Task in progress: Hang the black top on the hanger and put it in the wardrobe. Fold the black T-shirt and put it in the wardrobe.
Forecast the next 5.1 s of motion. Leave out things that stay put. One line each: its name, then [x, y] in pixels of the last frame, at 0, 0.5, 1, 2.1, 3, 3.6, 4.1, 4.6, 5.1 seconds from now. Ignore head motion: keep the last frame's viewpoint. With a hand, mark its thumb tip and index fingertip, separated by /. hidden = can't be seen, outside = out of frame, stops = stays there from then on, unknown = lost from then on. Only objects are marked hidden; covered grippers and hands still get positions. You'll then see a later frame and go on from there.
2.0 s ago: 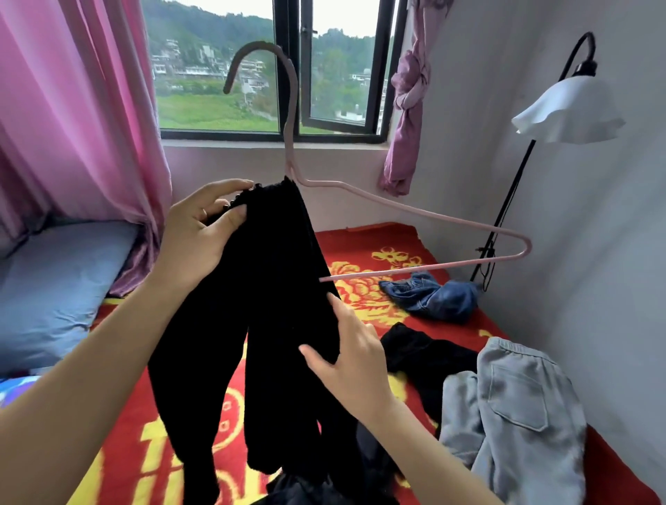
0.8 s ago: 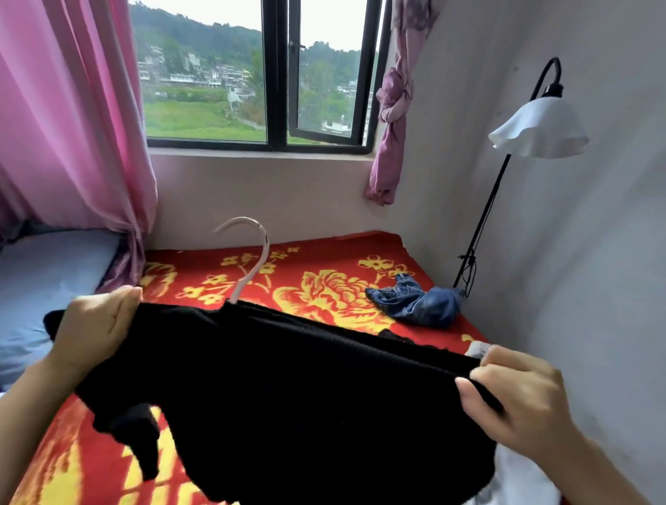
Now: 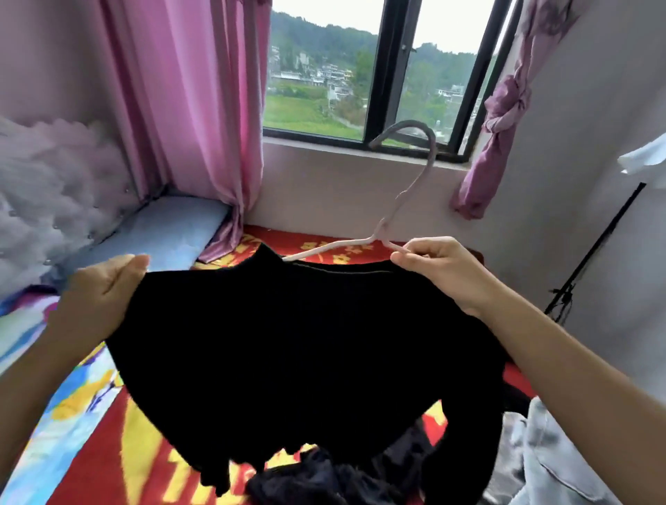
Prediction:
black long-sleeved top: [307, 359] outside hidden hidden hidden hidden hidden hidden hidden
pink clothes hanger: [379, 235] outside hidden hidden hidden hidden hidden hidden hidden
right hand: [386, 255]/[401, 275] [31, 465]/[117, 466] unknown

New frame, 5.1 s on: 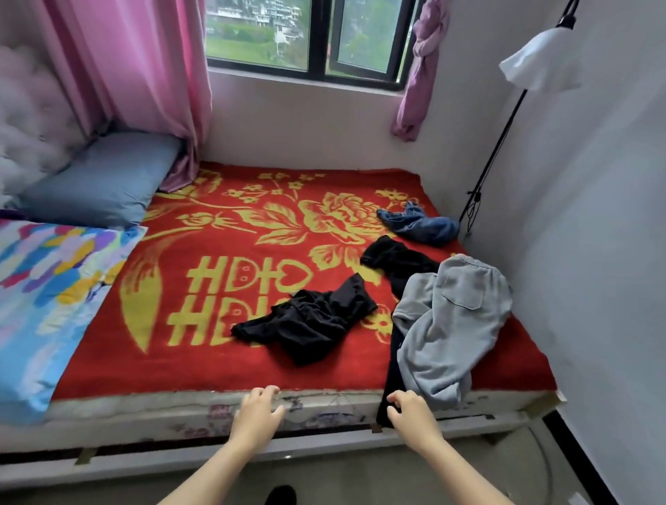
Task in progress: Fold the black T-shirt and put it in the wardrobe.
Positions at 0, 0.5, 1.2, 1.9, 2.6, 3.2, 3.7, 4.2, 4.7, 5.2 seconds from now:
black T-shirt: [310, 321] [310, 321] [311, 309] [316, 281] [227, 232] [224, 239] [237, 265] [229, 260] [211, 134] [213, 161]
left hand: [281, 403]/[277, 386] [282, 332]/[278, 325] [297, 327]/[286, 307] [299, 275]/[297, 271] [189, 168]/[197, 159] [137, 206]/[147, 200] [147, 270]/[139, 258] [111, 242]/[112, 242] [75, 64]/[73, 67] [67, 138]/[68, 131]
right hand: [390, 402]/[387, 396] [343, 338]/[342, 339] [321, 325]/[318, 318] [337, 290]/[340, 285] [293, 234]/[293, 230] [276, 226]/[285, 225] [302, 248]/[318, 244] [325, 231]/[328, 229] [334, 93]/[332, 87] [327, 146]/[320, 142]

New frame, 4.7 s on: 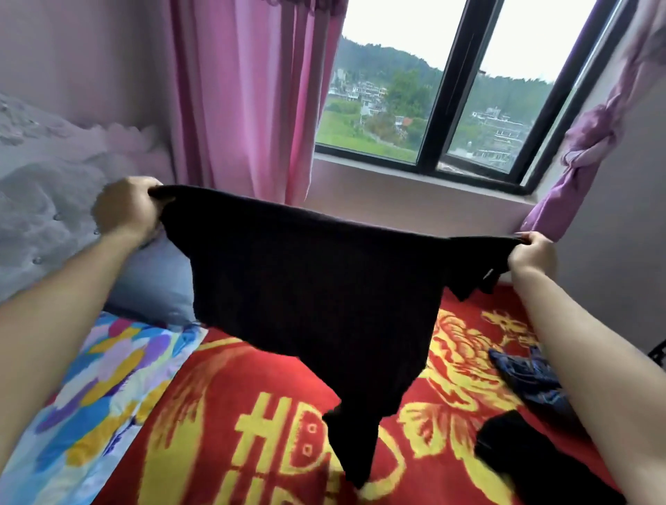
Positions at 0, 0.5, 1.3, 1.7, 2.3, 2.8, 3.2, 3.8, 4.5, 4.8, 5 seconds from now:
black T-shirt: [323, 297] [316, 341] outside outside outside outside outside outside outside outside outside
left hand: [163, 192]/[161, 194] [123, 289]/[127, 279] outside outside outside outside outside outside outside [275, 494]/[276, 456] [282, 485]/[285, 425]
right hand: [519, 250]/[511, 236] [495, 330]/[483, 319] outside outside outside outside outside outside outside [371, 448]/[384, 443] [363, 411]/[380, 411]

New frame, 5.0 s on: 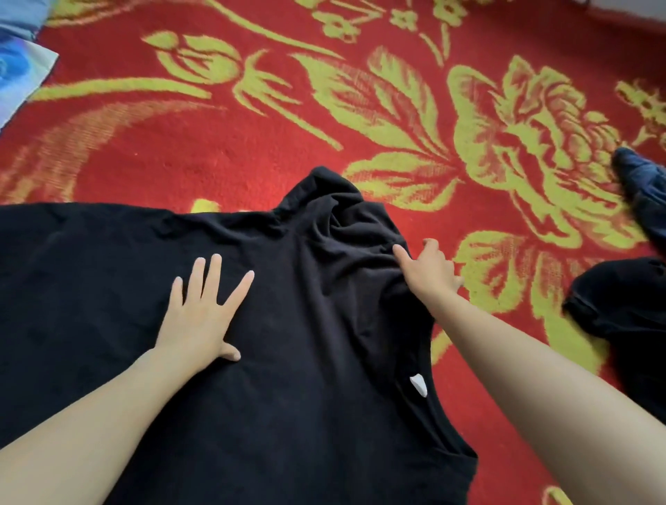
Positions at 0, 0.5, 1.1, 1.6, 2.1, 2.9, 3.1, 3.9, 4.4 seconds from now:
black T-shirt: [224, 375] [239, 330] [232, 354] [225, 359] [227, 344] [238, 344] [248, 342] [261, 322] [232, 357]
left hand: [248, 349]/[246, 268] [235, 360]/[262, 262] [237, 355]/[250, 286] [238, 357]/[253, 281] [233, 362]/[264, 261] [285, 300]/[267, 256] [283, 187]/[267, 180] [282, 224]/[295, 197] [245, 262]/[235, 266]
right hand: [395, 244]/[423, 244] [347, 206]/[339, 198] [317, 309]/[315, 317] [314, 321]/[306, 316] [383, 180]/[399, 185] [389, 213]/[393, 228] [374, 209]/[389, 216] [404, 268]/[392, 268] [394, 301]/[388, 289]

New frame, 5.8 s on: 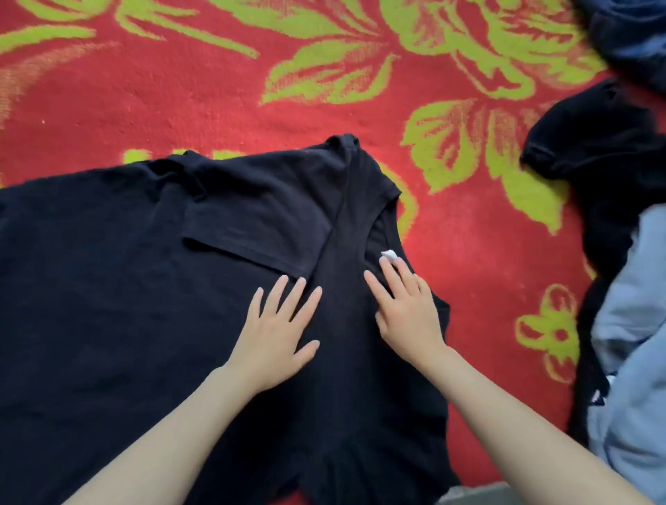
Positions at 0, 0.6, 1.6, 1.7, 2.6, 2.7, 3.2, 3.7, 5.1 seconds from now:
black T-shirt: [203, 323] [218, 343] [196, 370] [200, 382] [195, 365] [198, 363] [202, 369] [113, 406] [75, 402]
left hand: [316, 335]/[313, 284] outside/[303, 504] [260, 464]/[275, 438] [288, 458]/[266, 439] [280, 469]/[256, 445] [293, 453]/[269, 420] [317, 431]/[299, 386] [189, 395]/[220, 392] [130, 455]/[133, 446]
right hand: [390, 317]/[375, 280] [418, 469]/[431, 472] [428, 373]/[419, 358] [430, 384]/[426, 360] [416, 383]/[441, 350] [416, 374]/[449, 345] [426, 372]/[426, 352] [256, 433]/[260, 391] [55, 215]/[103, 185]

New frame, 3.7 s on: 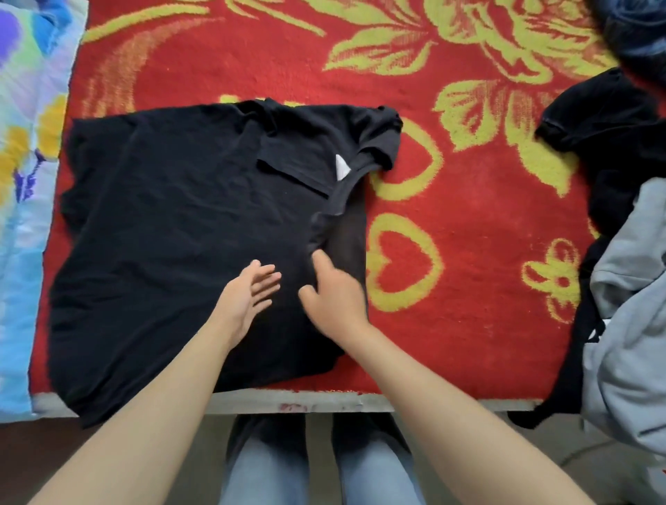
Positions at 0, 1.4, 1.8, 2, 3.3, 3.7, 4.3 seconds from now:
black T-shirt: [213, 245] [176, 258] [182, 258] [186, 258] [272, 268] [308, 277] [331, 268]
left hand: [257, 262]/[278, 266] [203, 313]/[206, 306] [241, 336]/[233, 329] [246, 344]/[240, 343] [332, 362]/[331, 358] [306, 238]/[307, 235] [325, 140]/[337, 132]
right hand: [309, 282]/[312, 257] [189, 114]/[214, 106] [307, 227]/[339, 208] [313, 240]/[344, 231] [437, 312]/[439, 304] [473, 310]/[473, 304] [471, 308]/[472, 303]

